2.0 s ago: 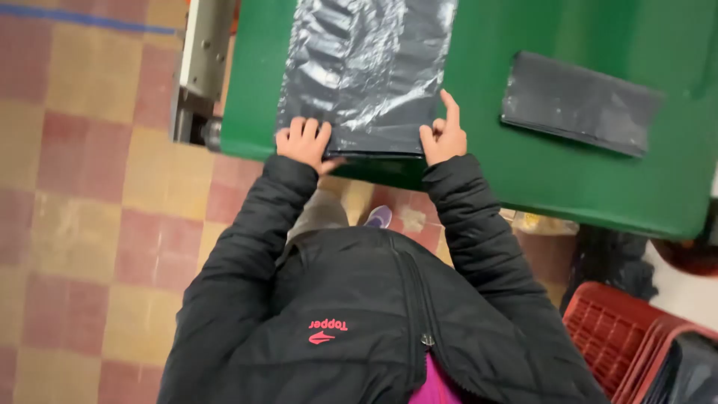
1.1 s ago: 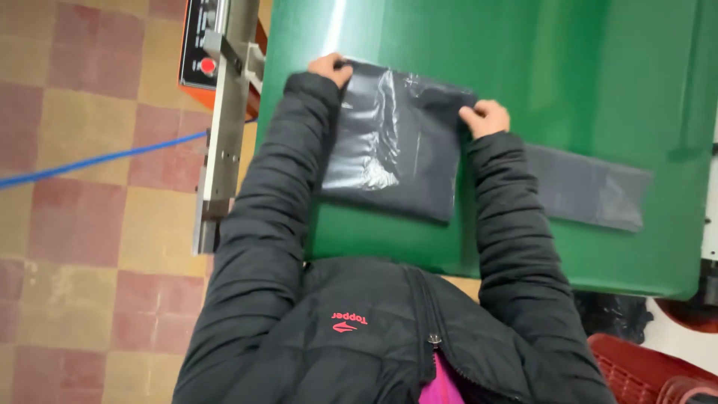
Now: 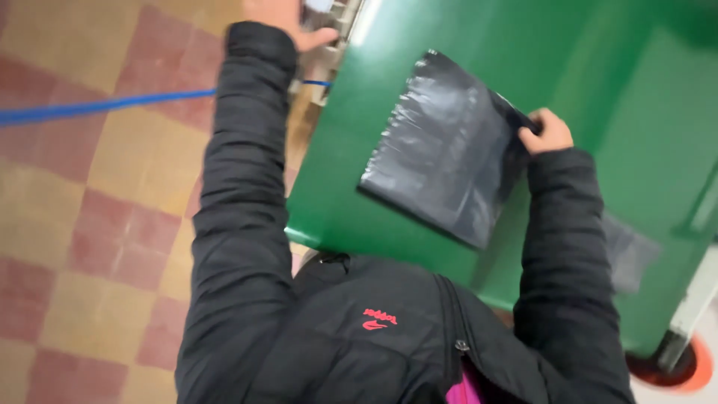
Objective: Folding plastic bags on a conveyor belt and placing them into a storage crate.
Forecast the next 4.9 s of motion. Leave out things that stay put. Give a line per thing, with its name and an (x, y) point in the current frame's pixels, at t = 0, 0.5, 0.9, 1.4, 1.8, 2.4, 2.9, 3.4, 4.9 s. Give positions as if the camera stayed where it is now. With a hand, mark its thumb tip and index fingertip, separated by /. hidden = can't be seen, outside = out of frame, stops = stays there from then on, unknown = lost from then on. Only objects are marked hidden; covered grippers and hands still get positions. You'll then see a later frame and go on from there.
dark grey plastic bag: (447, 149) (479, 144) (461, 201) (476, 217) (501, 222) (557, 241) (590, 262) (590, 262) outside
dark grey plastic bag: (626, 251) (626, 251) (626, 251) (626, 251) (626, 251) (626, 251) (629, 263) (586, 246) (583, 360)
left hand: (332, 37)/(306, 5) (489, 180)/(501, 149) (370, 99)/(408, 126) (387, 198)/(393, 194) (458, 217)/(450, 215) (539, 257)/(553, 248) (562, 285)/(560, 278) (589, 236)/(574, 226) (578, 345)/(601, 344)
right hand: (523, 130)/(531, 123) (537, 144)/(544, 144) (475, 248)/(477, 245) (457, 258)/(466, 236) (440, 247)/(438, 246) (581, 284)/(599, 270) (571, 286)/(583, 272) (579, 256)/(564, 253) (576, 358)/(609, 341)

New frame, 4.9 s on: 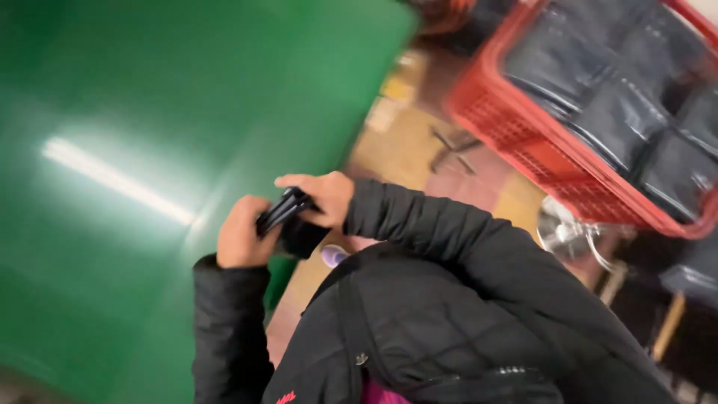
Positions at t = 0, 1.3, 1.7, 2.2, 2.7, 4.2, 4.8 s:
dark grey plastic bag: (292, 219) outside (702, 160) hidden hidden hidden hidden
dark grey plastic bag: (294, 219) (692, 175) (666, 175) hidden hidden hidden hidden
dark grey plastic bag: hidden hidden hidden hidden (31, 27) (203, 65) (219, 80)
left hand: (279, 222)/(267, 207) (663, 202)/(682, 194) (634, 209)/(640, 207) (409, 178)/(401, 180) (290, 256)/(285, 265) (293, 146)/(273, 137) (149, 109)/(145, 113)
right hand: (304, 214)/(281, 182) (683, 188)/(697, 153) (679, 186)/(686, 152) (463, 166)/(450, 164) (314, 137)/(305, 123) (300, 39)/(305, 16) outside/(233, 8)

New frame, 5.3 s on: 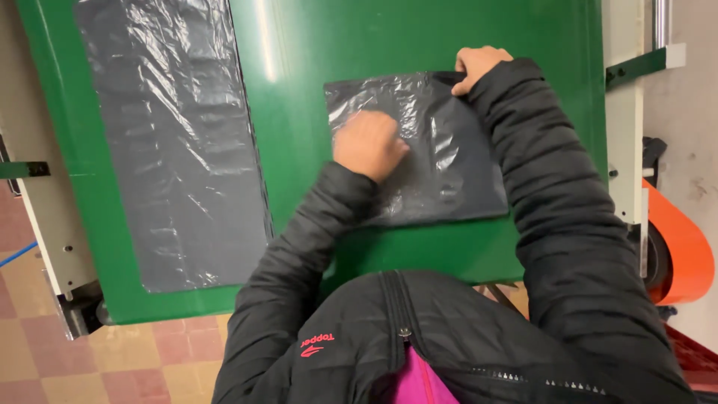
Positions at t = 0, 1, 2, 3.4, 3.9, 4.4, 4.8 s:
dark grey plastic bag: (417, 149) (418, 195) (430, 200) (443, 197) stops
dark grey plastic bag: (177, 140) (177, 140) (177, 140) (216, 178) (288, 160) (287, 159) (272, 183)
left hand: (401, 145)/(389, 132) (417, 198)/(417, 169) (377, 186)/(398, 201) (184, 302)/(179, 298) (167, 139)/(167, 128) (170, 129)/(156, 126) (162, 173)/(214, 160)
right hand: (455, 93)/(465, 70) (381, 192)/(389, 160) (434, 224)/(428, 214) (260, 286)/(250, 284) (284, 135)/(291, 127) (289, 117)/(292, 96) (245, 211)/(232, 208)

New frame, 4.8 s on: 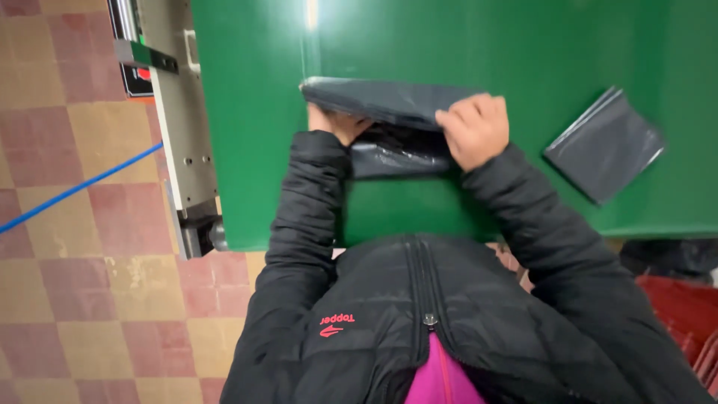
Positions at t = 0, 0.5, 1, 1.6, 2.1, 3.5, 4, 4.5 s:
dark grey plastic bag: (604, 146) (604, 146) (604, 146) (604, 146) (607, 140) outside hidden hidden
dark grey plastic bag: (398, 118) (406, 148) (436, 143) (463, 156) (611, 137) outside hidden hidden
left hand: (305, 88)/(351, 83) (353, 189)/(351, 168) (393, 118)/(398, 155) (446, 139)/(439, 124) (613, 113)/(593, 105) (702, 292)/outside (590, 225)/(563, 226) (488, 241)/(468, 234)
right hand: (447, 122)/(441, 115) (443, 178)/(436, 165) (433, 192)/(429, 180) (470, 177)/(486, 166) (634, 148)/(682, 138) outside outside (644, 163)/(673, 153)

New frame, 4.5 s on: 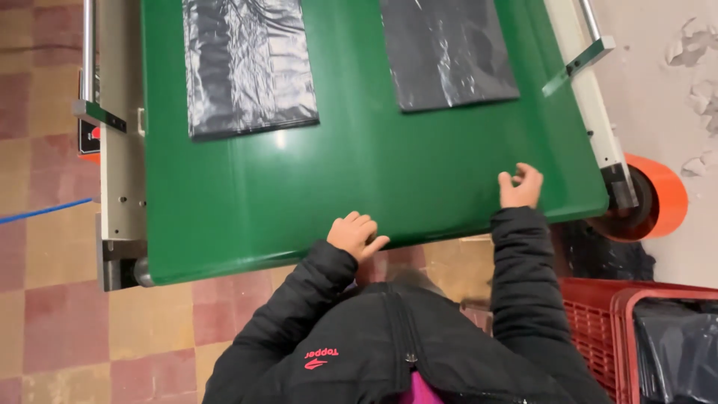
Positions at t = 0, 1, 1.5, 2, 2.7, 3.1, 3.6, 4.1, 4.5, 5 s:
dark grey plastic bag: (449, 47) (473, 100) (453, 114) (452, 115) (452, 129) (454, 133) (468, 147) (476, 144) (475, 139) (486, 138)
dark grey plastic bag: (249, 62) (249, 62) (249, 62) (249, 62) (249, 62) (249, 62) (249, 62) (249, 62) (249, 62) (252, 165)
left hand: (386, 239)/(370, 236) (450, 201)/(449, 197) (417, 67)/(412, 65) (421, 55)/(411, 48) (382, 95)/(422, 105) (407, 142)/(393, 125) (457, 158)/(450, 166) (459, 129)/(448, 128) (405, 157)/(389, 136) (314, 244)/(296, 221)
right hand: (503, 173)/(520, 162) (557, 159)/(565, 148) (520, 77)/(518, 77) (477, 67)/(484, 43) (501, 97)/(502, 89) (501, 154)/(498, 146) (456, 186)/(450, 171) (492, 163)/(482, 155) (484, 165)/(492, 152) (333, 221)/(322, 193)

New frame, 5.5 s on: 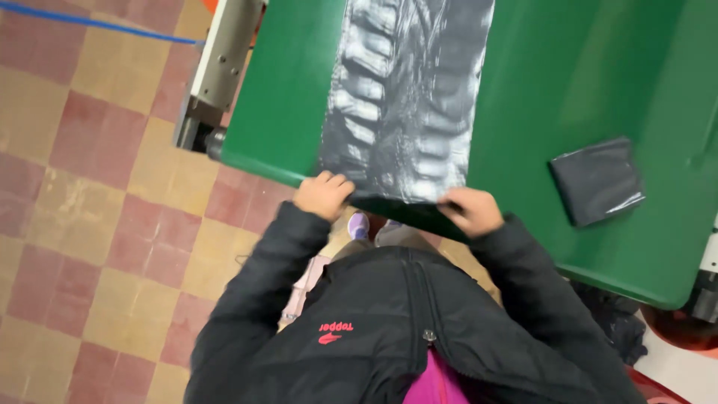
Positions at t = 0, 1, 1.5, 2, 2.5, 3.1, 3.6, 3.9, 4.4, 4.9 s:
dark grey plastic bag: (597, 182) (597, 182) (597, 182) (597, 182) (597, 182) (598, 185) (592, 177) (653, 243) (658, 391) outside
dark grey plastic bag: (406, 95) (416, 103) (416, 133) (440, 141) (450, 147) (583, 181) (574, 169) (622, 229) (649, 385) outside
left hand: (351, 196)/(354, 186) (446, 74)/(441, 58) (348, 99)/(356, 90) (412, 163)/(408, 164) (454, 122)/(439, 110) (606, 156)/(595, 146) (611, 159)/(609, 138) (665, 241)/(689, 232) (656, 299)/(677, 296) (570, 243)/(565, 232)
right hand: (443, 206)/(441, 199) (481, 39)/(486, 27) (468, 151)/(467, 143) (418, 180)/(413, 161) (459, 173)/(462, 162) (632, 196)/(675, 203) (618, 193)/(668, 191) (679, 254)/outside outside outside

